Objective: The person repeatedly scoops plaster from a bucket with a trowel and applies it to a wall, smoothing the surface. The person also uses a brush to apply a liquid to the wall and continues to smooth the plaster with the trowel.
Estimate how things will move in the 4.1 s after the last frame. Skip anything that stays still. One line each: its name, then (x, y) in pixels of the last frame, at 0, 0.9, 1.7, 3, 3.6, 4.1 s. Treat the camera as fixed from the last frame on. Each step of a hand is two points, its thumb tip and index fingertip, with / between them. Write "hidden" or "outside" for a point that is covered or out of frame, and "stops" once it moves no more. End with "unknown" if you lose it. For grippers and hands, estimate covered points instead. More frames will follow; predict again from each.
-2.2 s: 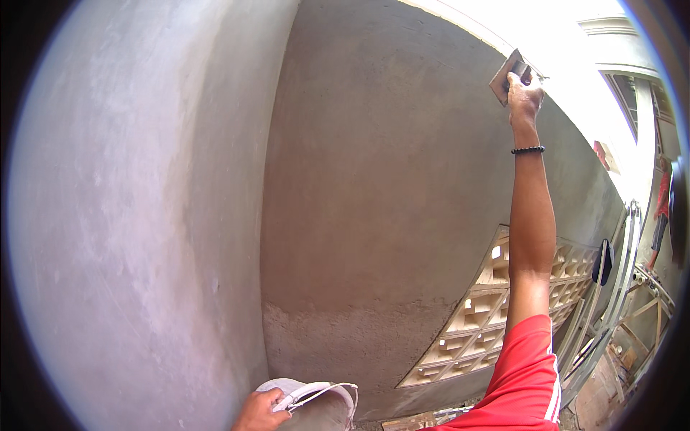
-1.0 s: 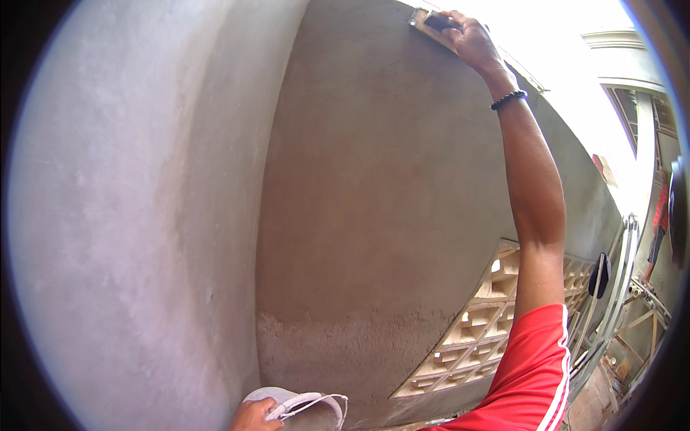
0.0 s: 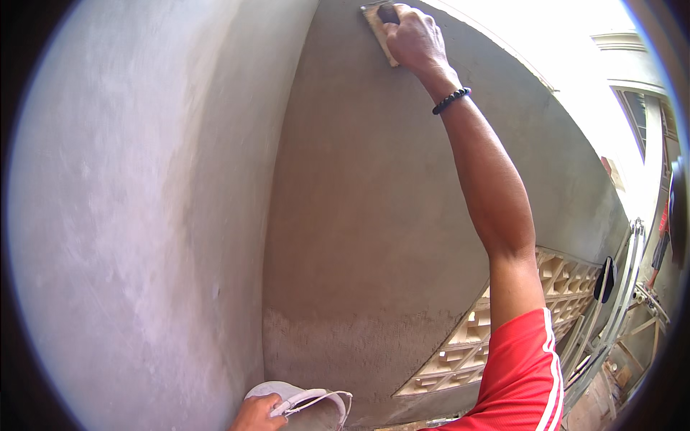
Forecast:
small rectangular plastering trowel: (383, 29) (359, 65) (480, 54) (321, 423) (309, 430) (356, 394)
white plaster bucket: (302, 409) (299, 416) (307, 420) (331, 413) (328, 410) (313, 399)
left hand: (284, 418)/(282, 409) (292, 421)/(285, 409) (292, 420)/(284, 411) (303, 416)/(294, 407) (306, 412)/(298, 405) (281, 400)/(271, 395)
right hand: (389, 30)/(397, 19) (376, 62)/(369, 43) (473, 56)/(472, 39) (320, 418)/(317, 413) (300, 420)/(297, 417) (368, 390)/(348, 385)

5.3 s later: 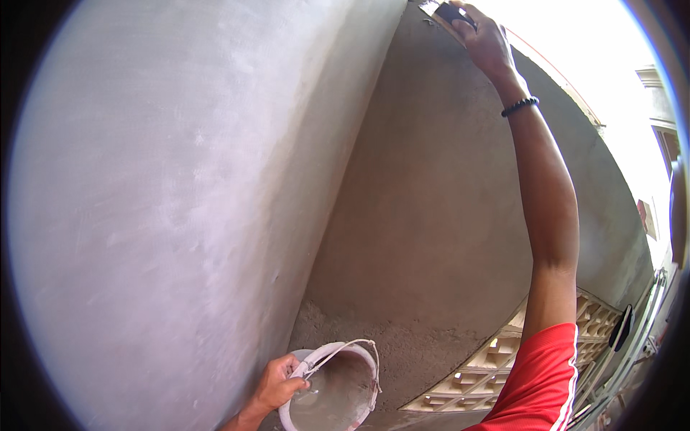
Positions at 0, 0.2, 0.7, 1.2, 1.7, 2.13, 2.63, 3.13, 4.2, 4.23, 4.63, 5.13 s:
small rectangular plastering trowel: (446, 19) (430, 39) (507, 71) (490, 49) (464, 65) (470, 63) (481, 28) (509, 52) (432, 75) (447, 63) (444, 18) (489, 31)
right hand: (450, 27)/(449, 14) (436, 43)/(425, 24) (515, 75)/(512, 51) (493, 58)/(492, 36) (473, 74)/(467, 51) (480, 73)/(477, 50) (477, 39)/(478, 21) (521, 60)/(519, 38) (453, 68)/(448, 48) (462, 67)/(458, 45) (462, 19)/(459, 1) (486, 28)/(488, 18)

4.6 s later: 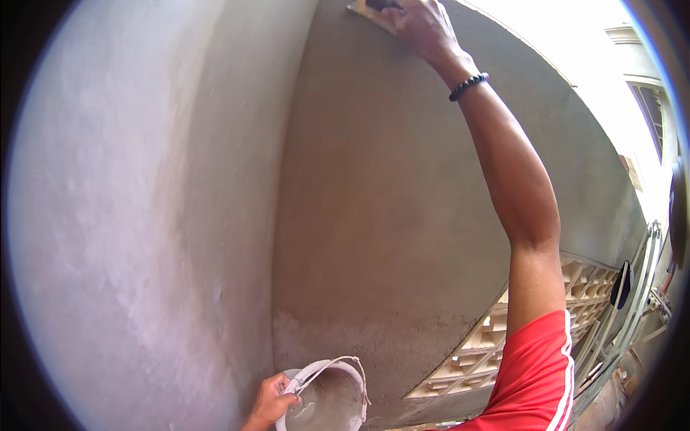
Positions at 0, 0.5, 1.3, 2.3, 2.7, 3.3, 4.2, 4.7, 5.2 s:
small rectangular plastering trowel: (372, 11) (429, 16) (368, 90) (502, 356) outside outside outside (417, 330) outside
white plaster bucket: (321, 399) (325, 400) (325, 409) (332, 417) (318, 426) (323, 416) outside (371, 399) hidden
left hand: (299, 397)/(292, 390) (303, 396)/(295, 390) (297, 404)/(289, 396) (327, 402)/(319, 395) (310, 407)/(301, 404) (311, 411)/(305, 409) outside (408, 326)/(403, 319) outside
right hand: (394, 8)/outside (425, 13)/outside (391, 85)/(377, 69) (511, 353)/(502, 347) outside outside outside (427, 330)/(413, 333) (392, 330)/(389, 327)

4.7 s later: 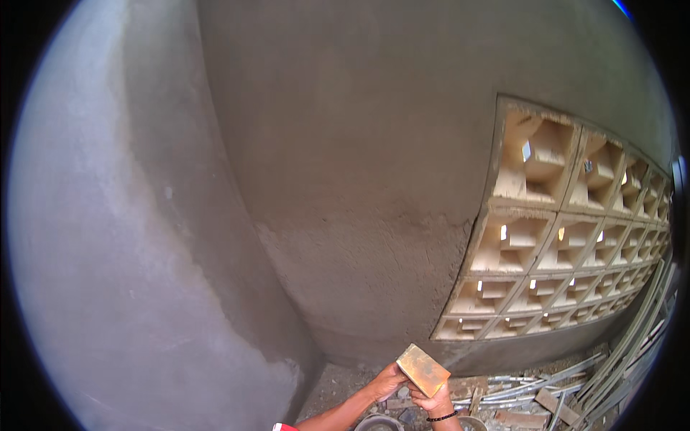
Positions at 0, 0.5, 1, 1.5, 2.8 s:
small rectangular plastering trowel: (423, 370) (222, 57) outside (230, 28) (213, 48)
left hand: (410, 371)/(414, 358) (220, 52)/(207, 57) outside (227, 18)/(211, 24) (216, 38)/(214, 29)
right hand: (434, 366)/(418, 373) (406, 366)/(406, 362) (416, 382)/(422, 380) (409, 372)/(411, 366) (417, 378)/(419, 376)

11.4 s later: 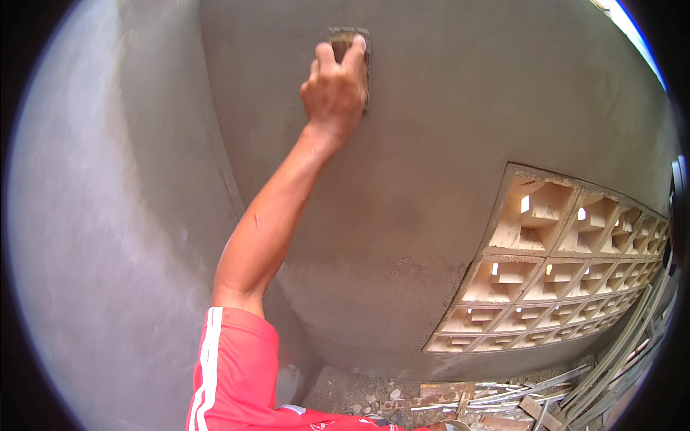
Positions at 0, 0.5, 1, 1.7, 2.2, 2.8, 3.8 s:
small rectangular plastering trowel: (350, 62) (326, 123) (346, 216) (409, 325) (406, 398) (303, 414) (312, 391)
left hand: (348, 56)/(351, 40) (325, 117)/(327, 97) (349, 228)/(355, 210) (398, 338)/(401, 322) (402, 398)/(403, 391) (300, 411)/(297, 405) (312, 397)/(301, 389)

